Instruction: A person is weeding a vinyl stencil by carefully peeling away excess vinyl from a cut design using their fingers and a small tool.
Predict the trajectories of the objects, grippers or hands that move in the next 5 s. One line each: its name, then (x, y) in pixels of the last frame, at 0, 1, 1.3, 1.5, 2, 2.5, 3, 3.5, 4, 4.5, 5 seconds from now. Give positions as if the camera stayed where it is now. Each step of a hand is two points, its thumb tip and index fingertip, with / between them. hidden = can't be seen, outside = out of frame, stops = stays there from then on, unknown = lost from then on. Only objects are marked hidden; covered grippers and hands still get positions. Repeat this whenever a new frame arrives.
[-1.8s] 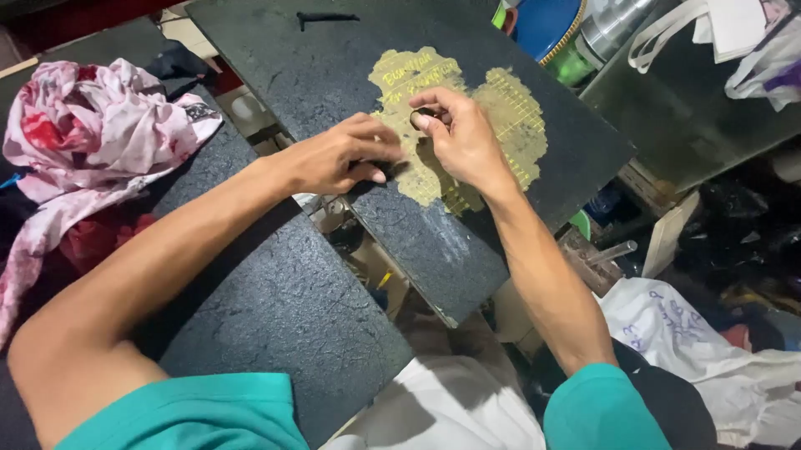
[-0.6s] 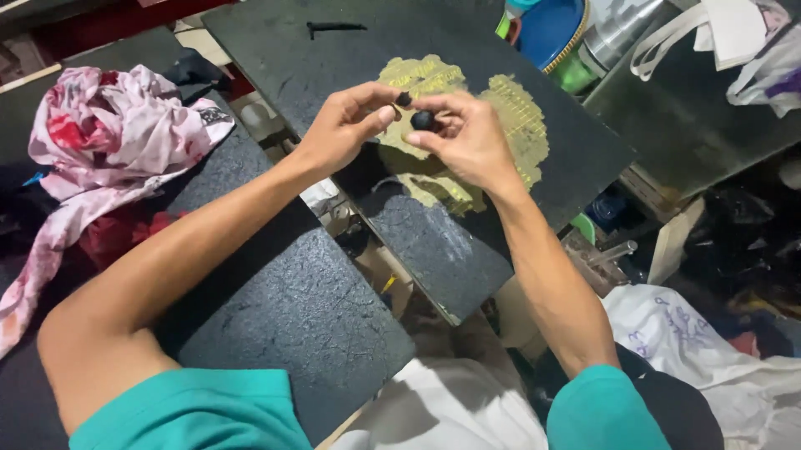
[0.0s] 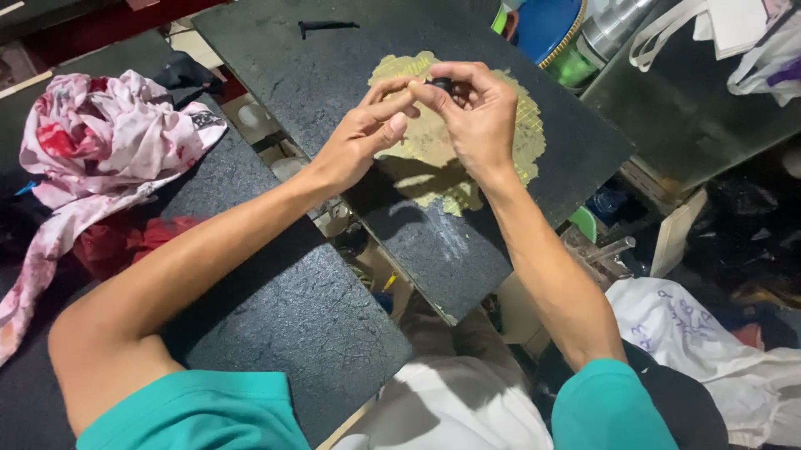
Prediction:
black ball of peeled material: (446, 86) (449, 85) (466, 90) (477, 94) (505, 103) (533, 113) (578, 187) (553, 181) (513, 124) (481, 79) (456, 43)
left hand: (402, 121)/(427, 90) (442, 121)/(443, 60) (415, 107)/(436, 67) (424, 131)/(454, 74) (409, 138)/(444, 77) (433, 184)/(439, 180) (446, 230)/(452, 218) (460, 216)/(455, 207) (440, 52)/(448, 29) (453, 47)/(443, 48) (450, 53)/(444, 46)
right hand: (415, 88)/(429, 72) (457, 71)/(451, 46) (444, 69)/(443, 57) (455, 70)/(447, 57) (472, 68)/(472, 44) (558, 72)/(527, 94) (619, 138)/(564, 181) (506, 180)/(516, 171) (493, 55)/(483, 52) (462, 50)/(462, 30) (448, 60)/(457, 29)

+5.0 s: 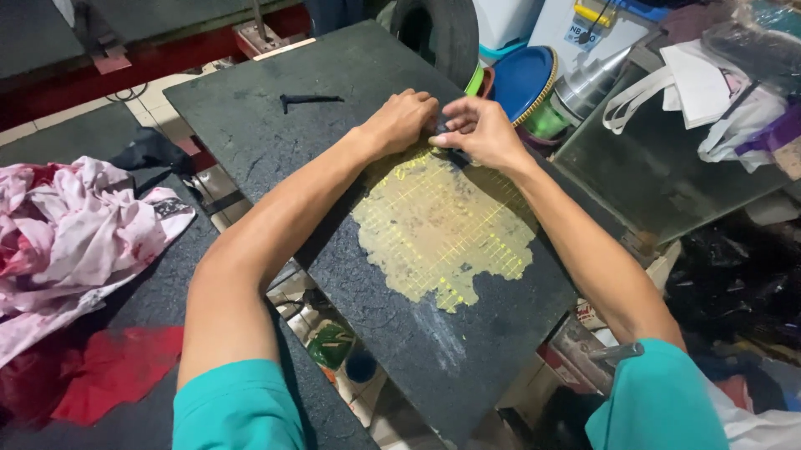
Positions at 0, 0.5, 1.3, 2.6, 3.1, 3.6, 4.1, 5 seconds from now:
black ball of peeled material: (443, 125) hidden hidden (462, 118) (433, 121) hidden hidden (448, 123)
left hand: (436, 127)/(430, 120) (427, 114)/(431, 115) (417, 84)/(419, 90) (431, 126)/(425, 122) (430, 113)/(423, 115) (415, 72)/(415, 76) (413, 122)/(410, 112) (403, 101)/(412, 101)
right hand: (436, 142)/(444, 111) (420, 143)/(433, 120) (415, 132)/(431, 122) (450, 97)/(442, 86) (422, 138)/(423, 110) (415, 129)/(423, 115) (444, 64)/(464, 68) (425, 125)/(436, 127)

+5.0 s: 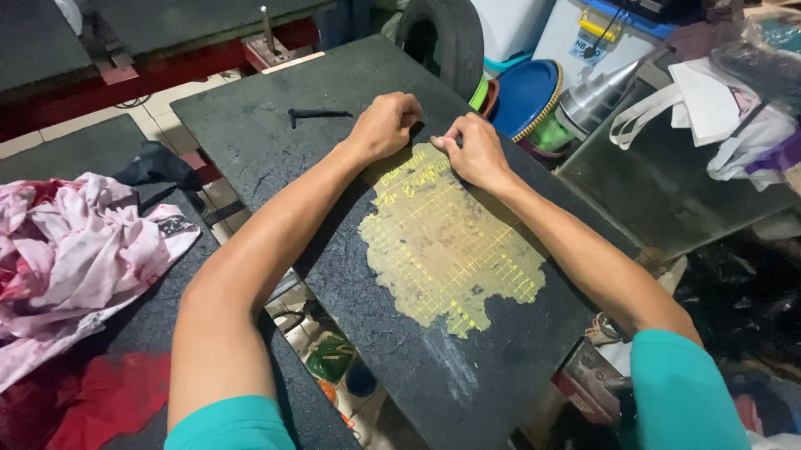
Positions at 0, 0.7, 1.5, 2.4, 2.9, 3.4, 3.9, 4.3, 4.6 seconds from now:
left hand: (412, 118)/(421, 117) (421, 126)/(418, 123) (420, 129)/(419, 125) (417, 128)/(415, 124) (421, 122)/(419, 121) (423, 142)/(425, 141) (424, 135)/(418, 125) (413, 104)/(408, 108) (414, 98)/(409, 102)
right hand: (434, 142)/(445, 143) (437, 145)/(450, 139) (448, 136)/(460, 147) (446, 139)/(457, 147) (454, 124)/(461, 147) (445, 138)/(460, 147) (451, 138)/(458, 148) (427, 144)/(431, 130) (420, 137)/(423, 134)

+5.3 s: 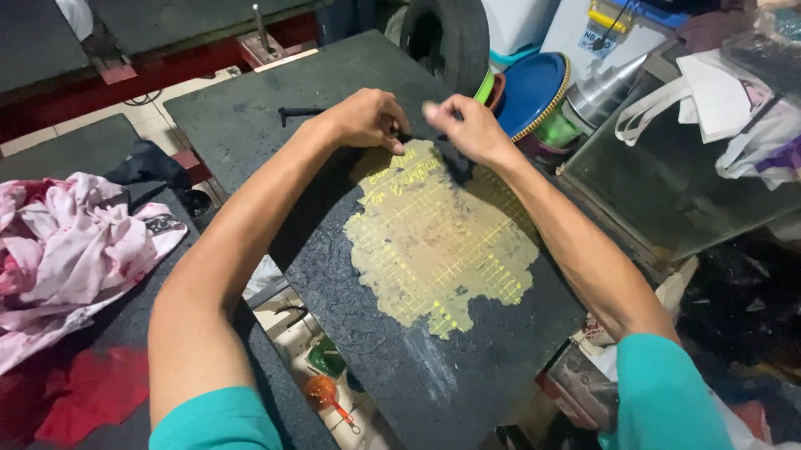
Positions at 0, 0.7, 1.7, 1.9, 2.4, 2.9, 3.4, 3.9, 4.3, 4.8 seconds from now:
left hand: (403, 151)/(407, 130) (406, 144)/(391, 141) (400, 137)/(388, 132) (409, 142)/(400, 136) (400, 136)/(392, 128) (394, 130)/(387, 126) (402, 137)/(395, 132) (381, 131)/(363, 68) (403, 96)/(394, 98) (397, 100)/(390, 103)
right hand: (427, 116)/(437, 124) (440, 139)/(451, 145) (440, 119)/(456, 143) (430, 140)/(447, 150) (440, 137)/(452, 151) (443, 141)/(455, 152) (424, 147)/(451, 159) (439, 136)/(465, 146) (439, 105)/(448, 117) (408, 122)/(424, 134)

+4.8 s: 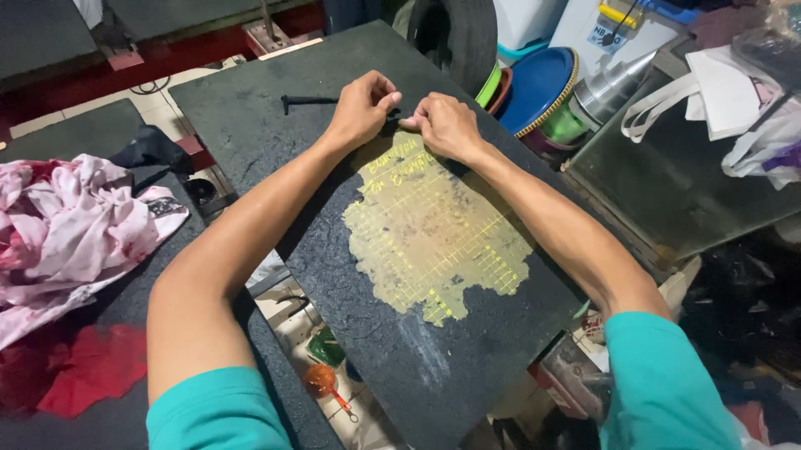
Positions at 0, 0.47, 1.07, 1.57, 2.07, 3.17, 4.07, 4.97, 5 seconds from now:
black ball of peeled material: hidden hidden (454, 96) (456, 96) (468, 97) (452, 98) (438, 103) (435, 90) (435, 90)
left hand: (400, 95)/(393, 98) (411, 129)/(405, 114) (409, 126)/(411, 130) (414, 127)/(414, 114) (409, 130)/(409, 114) (413, 122)/(414, 114) (449, 118)/(442, 83) (462, 102)/(458, 90) (462, 101)/(458, 91)
right hand: (411, 117)/(426, 129) (416, 115)/(418, 123) (430, 76)/(443, 99) (453, 68)/(453, 84) (455, 65)/(461, 93) (446, 83)/(449, 87) (442, 79)/(447, 95) (469, 88)/(445, 75) (467, 87)/(445, 74)

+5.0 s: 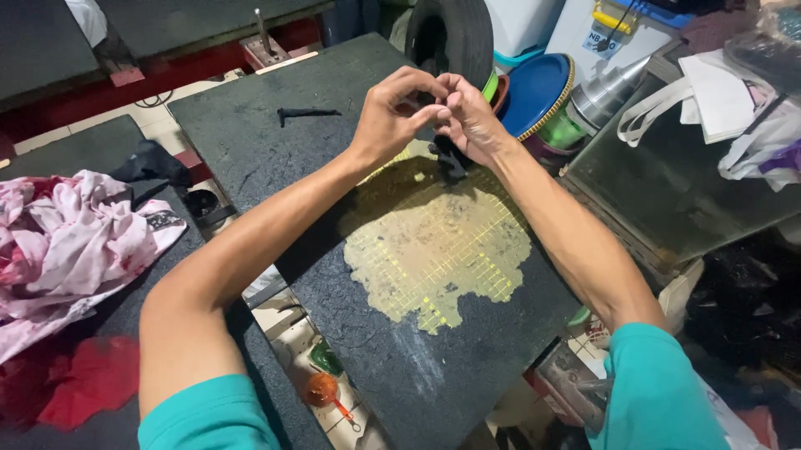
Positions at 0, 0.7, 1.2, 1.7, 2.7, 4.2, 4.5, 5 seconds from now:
black ball of peeled material: (424, 99) (421, 100) (422, 102) (407, 89) (403, 86) (439, 89) (422, 132) (412, 130)
left hand: (451, 109)/(447, 99) (444, 102)/(448, 99) (442, 104)/(444, 105) (428, 89)/(429, 92) (419, 85)/(430, 77) (423, 138)/(410, 112) (405, 131)/(400, 135) (407, 129)/(400, 127)
right hand: (457, 95)/(437, 83) (459, 97)/(427, 82) (451, 99)/(437, 77) (476, 59)/(447, 82) (438, 76)/(438, 84) (426, 98)/(433, 73) (415, 143)/(426, 126) (402, 153)/(400, 123)

